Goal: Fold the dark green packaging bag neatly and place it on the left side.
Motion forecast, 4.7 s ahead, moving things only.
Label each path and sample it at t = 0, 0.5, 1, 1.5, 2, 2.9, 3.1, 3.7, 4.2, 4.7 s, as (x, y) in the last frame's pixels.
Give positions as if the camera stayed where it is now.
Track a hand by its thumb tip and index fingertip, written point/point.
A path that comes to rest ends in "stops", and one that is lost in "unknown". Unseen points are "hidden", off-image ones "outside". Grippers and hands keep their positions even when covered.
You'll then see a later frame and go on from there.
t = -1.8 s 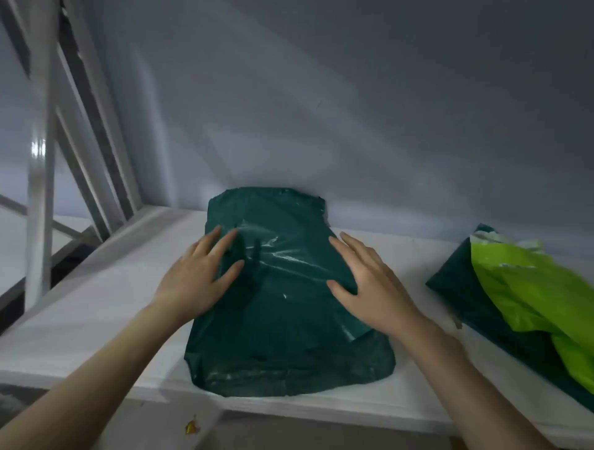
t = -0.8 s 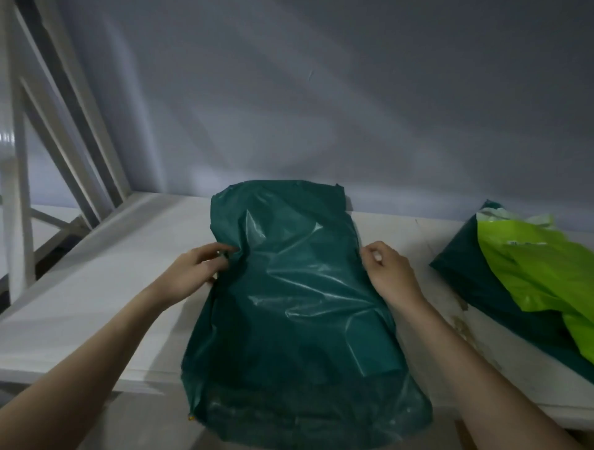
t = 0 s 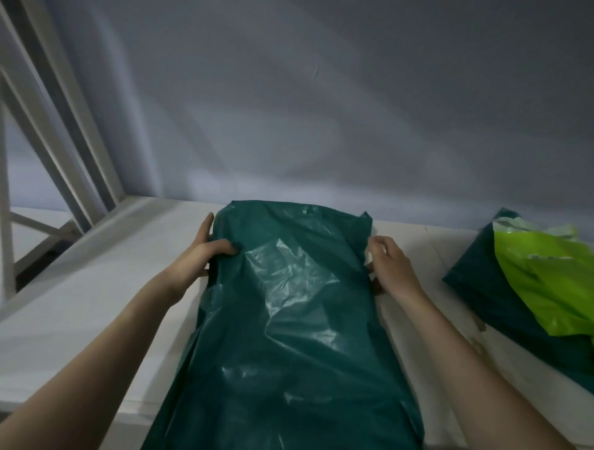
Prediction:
dark green packaging bag: (292, 334) (299, 335) (303, 334) (300, 345) (296, 362) (282, 339) (285, 328) (285, 328) (282, 324) (281, 321)
left hand: (239, 246)/(220, 210) (216, 214)/(223, 237) (204, 221)/(209, 227) (251, 228)/(226, 231) (297, 277)/(290, 248) (298, 319)/(318, 286) (233, 241)/(229, 231) (191, 253)/(189, 252) (179, 252)/(177, 276) (175, 279)/(171, 299)
right hand: (372, 234)/(368, 236) (376, 221)/(367, 243) (385, 234)/(380, 238) (369, 237)/(383, 215) (323, 250)/(326, 250) (338, 258)/(341, 245) (352, 249)/(354, 251) (381, 270)/(373, 284) (365, 252)/(374, 281) (379, 286)/(383, 297)

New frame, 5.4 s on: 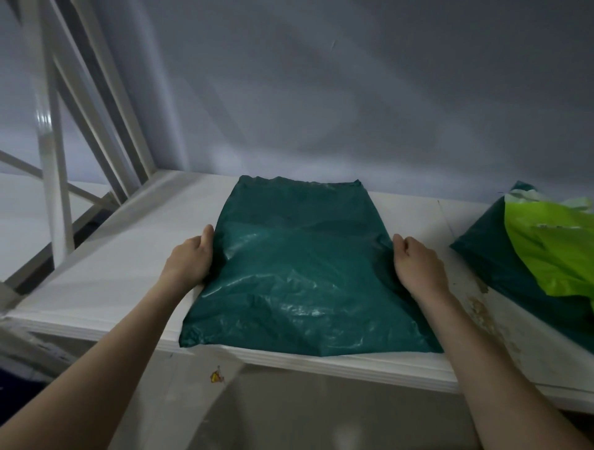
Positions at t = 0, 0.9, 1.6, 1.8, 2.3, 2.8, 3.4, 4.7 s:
dark green packaging bag: (304, 269) (306, 273) (310, 265) (312, 266) (312, 259) (319, 250) (320, 254) (315, 265)
left hand: (210, 222)/(211, 251) (233, 218)/(236, 219) (231, 220)/(241, 211) (232, 213)/(243, 206) (230, 192)/(234, 188) (235, 191)/(224, 180) (244, 197)/(249, 194) (234, 229)/(235, 240)
right hand: (399, 232)/(399, 256) (372, 232)/(378, 242) (387, 227)/(377, 214) (391, 225)/(380, 215) (392, 207)/(391, 201) (395, 200)/(393, 196) (394, 210)/(389, 192) (398, 231)/(400, 244)

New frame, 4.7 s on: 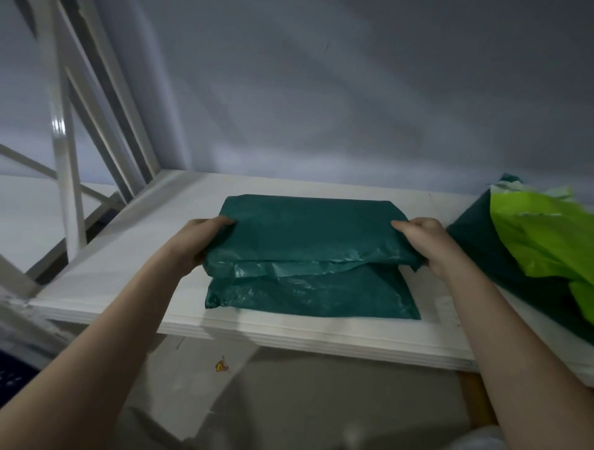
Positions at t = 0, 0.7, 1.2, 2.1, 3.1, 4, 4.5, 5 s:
dark green packaging bag: (311, 252) (313, 266) (311, 270) (308, 267) (306, 265) (309, 265) (311, 263) (314, 262)
left hand: (235, 221)/(237, 231) (229, 249)/(216, 268) (233, 258)/(217, 266) (303, 249)/(292, 215) (240, 205)/(239, 198) (229, 199)/(234, 216) (229, 195)/(232, 201) (230, 197)/(233, 202)
right hand: (388, 220)/(389, 232) (397, 262)/(400, 259) (389, 272)/(398, 278) (316, 255)/(333, 220) (362, 214)/(373, 196) (384, 224)/(375, 211) (393, 218)/(386, 209) (391, 211)/(381, 214)

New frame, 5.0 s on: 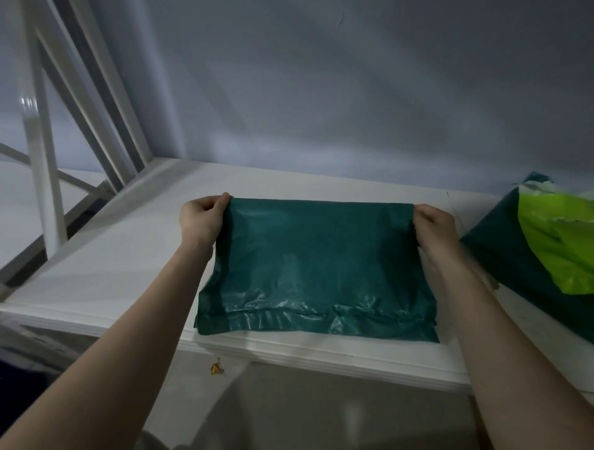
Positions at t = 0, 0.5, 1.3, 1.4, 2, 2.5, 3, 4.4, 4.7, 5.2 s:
dark green packaging bag: (319, 267) (322, 267) (316, 257) (319, 255) (332, 247) (339, 241) (342, 242) (315, 231) (312, 229) (285, 230)
left hand: (227, 192)/(230, 198) (230, 194)/(235, 210) (277, 220)/(266, 197) (291, 248)/(279, 214) (278, 318)/(276, 288) (277, 315)/(274, 277) (274, 312)/(268, 271) (343, 304)/(340, 272) (345, 314)/(337, 277) (272, 279)/(268, 255)
right hand: (408, 213)/(397, 216) (404, 207)/(407, 227) (339, 231)/(337, 212) (317, 257)/(316, 236) (298, 324)/(302, 285) (272, 311)/(271, 289) (274, 307)/(274, 280) (371, 297)/(373, 284) (378, 305)/(384, 294) (368, 248)/(379, 223)

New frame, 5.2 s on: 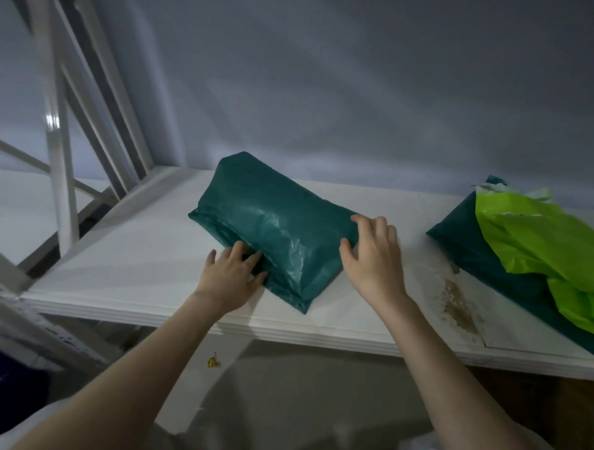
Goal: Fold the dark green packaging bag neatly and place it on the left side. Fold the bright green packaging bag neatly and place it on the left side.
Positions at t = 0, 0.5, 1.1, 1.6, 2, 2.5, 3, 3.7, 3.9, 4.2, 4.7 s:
dark green packaging bag: (277, 228) (248, 224) (198, 201) (171, 198) (170, 194) (169, 205) stops
left hand: (266, 266)/(262, 248) (202, 242)/(210, 228) (189, 218)/(179, 193) (153, 217)/(150, 194) (173, 205)/(161, 181) (250, 196)/(238, 170) (400, 210)/(387, 184) outside outside outside outside
right hand: (345, 237)/(355, 216) (285, 230)/(294, 220) (195, 223)/(213, 194) (168, 223)/(181, 192) (184, 212)/(200, 180) (296, 190)/(311, 161) (480, 206)/(492, 185) outside outside outside outside

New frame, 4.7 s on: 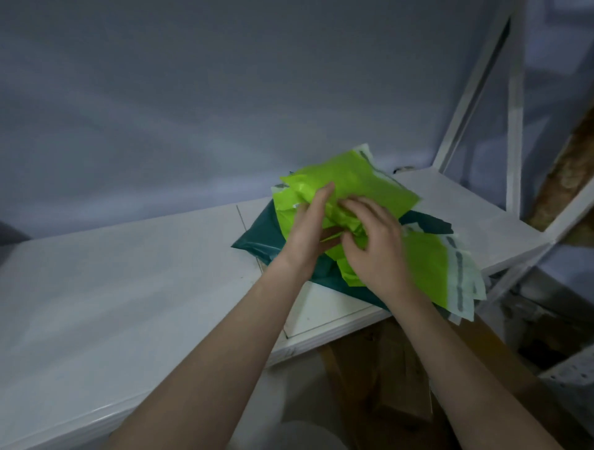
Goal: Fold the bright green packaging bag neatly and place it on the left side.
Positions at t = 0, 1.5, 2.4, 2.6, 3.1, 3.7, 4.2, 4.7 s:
bright green packaging bag: (351, 188) (88, 278) (127, 329) (125, 329) (130, 327) (142, 324) (135, 323) (136, 308)
left hand: (333, 183)/(334, 194) (43, 283)/(65, 286) (77, 310)/(83, 304) (108, 317)/(118, 300) (113, 326)/(116, 298) (121, 311)/(114, 288) (82, 305)/(63, 291) (80, 309)/(74, 297)
right hand: (344, 229)/(337, 204) (132, 262)/(126, 272) (157, 288)/(170, 263) (109, 320)/(131, 294) (119, 323)/(127, 293) (140, 302)/(162, 276) (167, 281)/(190, 265) (166, 297)/(198, 269)

